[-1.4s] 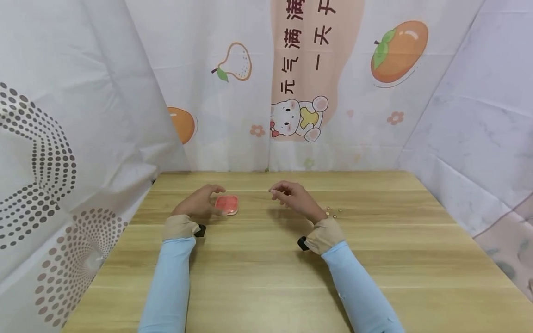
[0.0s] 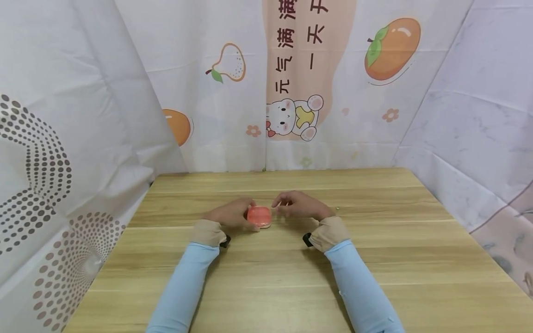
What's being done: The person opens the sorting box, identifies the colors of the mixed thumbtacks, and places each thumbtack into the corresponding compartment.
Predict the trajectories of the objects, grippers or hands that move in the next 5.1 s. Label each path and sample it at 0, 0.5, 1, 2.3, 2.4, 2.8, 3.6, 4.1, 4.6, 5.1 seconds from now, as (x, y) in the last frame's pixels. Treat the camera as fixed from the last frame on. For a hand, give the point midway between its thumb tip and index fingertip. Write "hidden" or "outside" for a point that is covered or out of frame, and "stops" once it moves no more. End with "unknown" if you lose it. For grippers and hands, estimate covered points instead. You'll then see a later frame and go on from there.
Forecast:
orange sorting box with clear lid: (259, 216) (272, 221) (271, 223) stops
left hand: (261, 221) (273, 229) (271, 228) stops
right hand: (279, 210) (283, 216) (283, 226) (281, 229) (281, 229) (283, 227) (283, 226) stops

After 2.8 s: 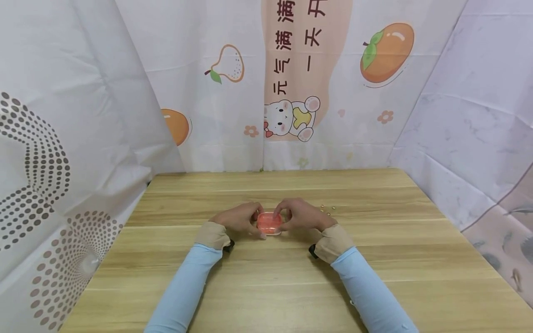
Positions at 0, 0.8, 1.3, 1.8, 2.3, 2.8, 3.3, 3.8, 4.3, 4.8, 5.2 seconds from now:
right hand: (280, 226) (280, 225) (281, 223) (282, 223) (282, 222) (282, 220) (282, 217) (282, 214) (283, 208) (284, 206) (283, 203)

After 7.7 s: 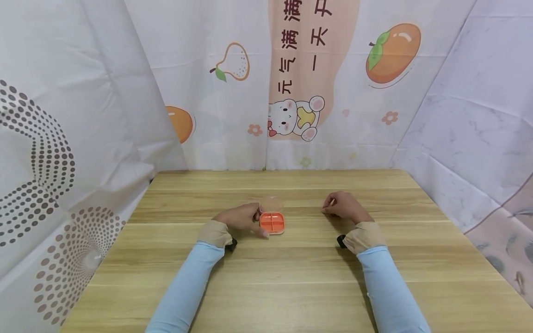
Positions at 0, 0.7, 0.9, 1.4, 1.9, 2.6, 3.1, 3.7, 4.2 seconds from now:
yellow thumbtack: (324, 211) (325, 210) (322, 205) (323, 185) (320, 189) (317, 198) (312, 201) (305, 203) (300, 204)
right hand: (330, 210) (331, 209) (329, 205) (331, 188) (328, 193) (323, 198) (319, 202) (311, 205) (306, 206)

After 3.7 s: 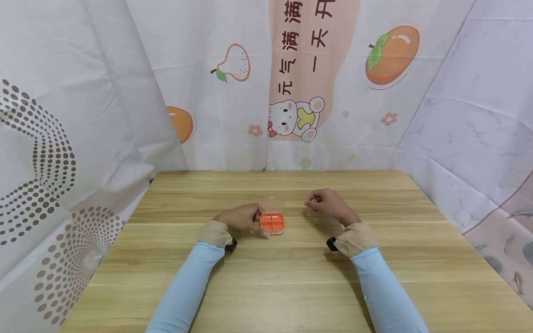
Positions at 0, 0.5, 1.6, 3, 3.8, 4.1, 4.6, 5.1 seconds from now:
yellow thumbtack: (305, 203) (301, 205) (293, 208) (278, 216) (267, 225) (267, 228) hidden hidden
right hand: (311, 205) (306, 206) (299, 209) (282, 220) (273, 226) stops

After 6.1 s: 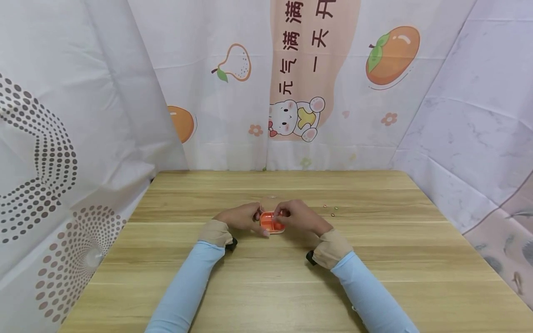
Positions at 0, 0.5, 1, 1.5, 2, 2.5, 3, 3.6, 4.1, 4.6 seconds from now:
right hand: (279, 221) (283, 219) (288, 216) (293, 213) (297, 211) (303, 210) (309, 209) (318, 206) (324, 204) (329, 205)

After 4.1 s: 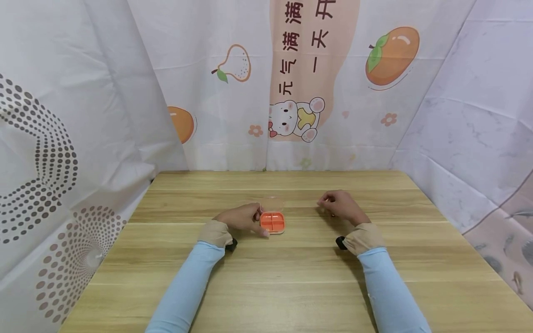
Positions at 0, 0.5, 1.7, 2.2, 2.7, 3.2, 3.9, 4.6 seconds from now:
red thumbtack: hidden (323, 205) (325, 201) (338, 185) (329, 187) (325, 193) (316, 199) (307, 202)
right hand: (324, 204) (329, 205) (332, 203) (346, 186) (338, 189) (332, 194) (323, 199) (314, 202)

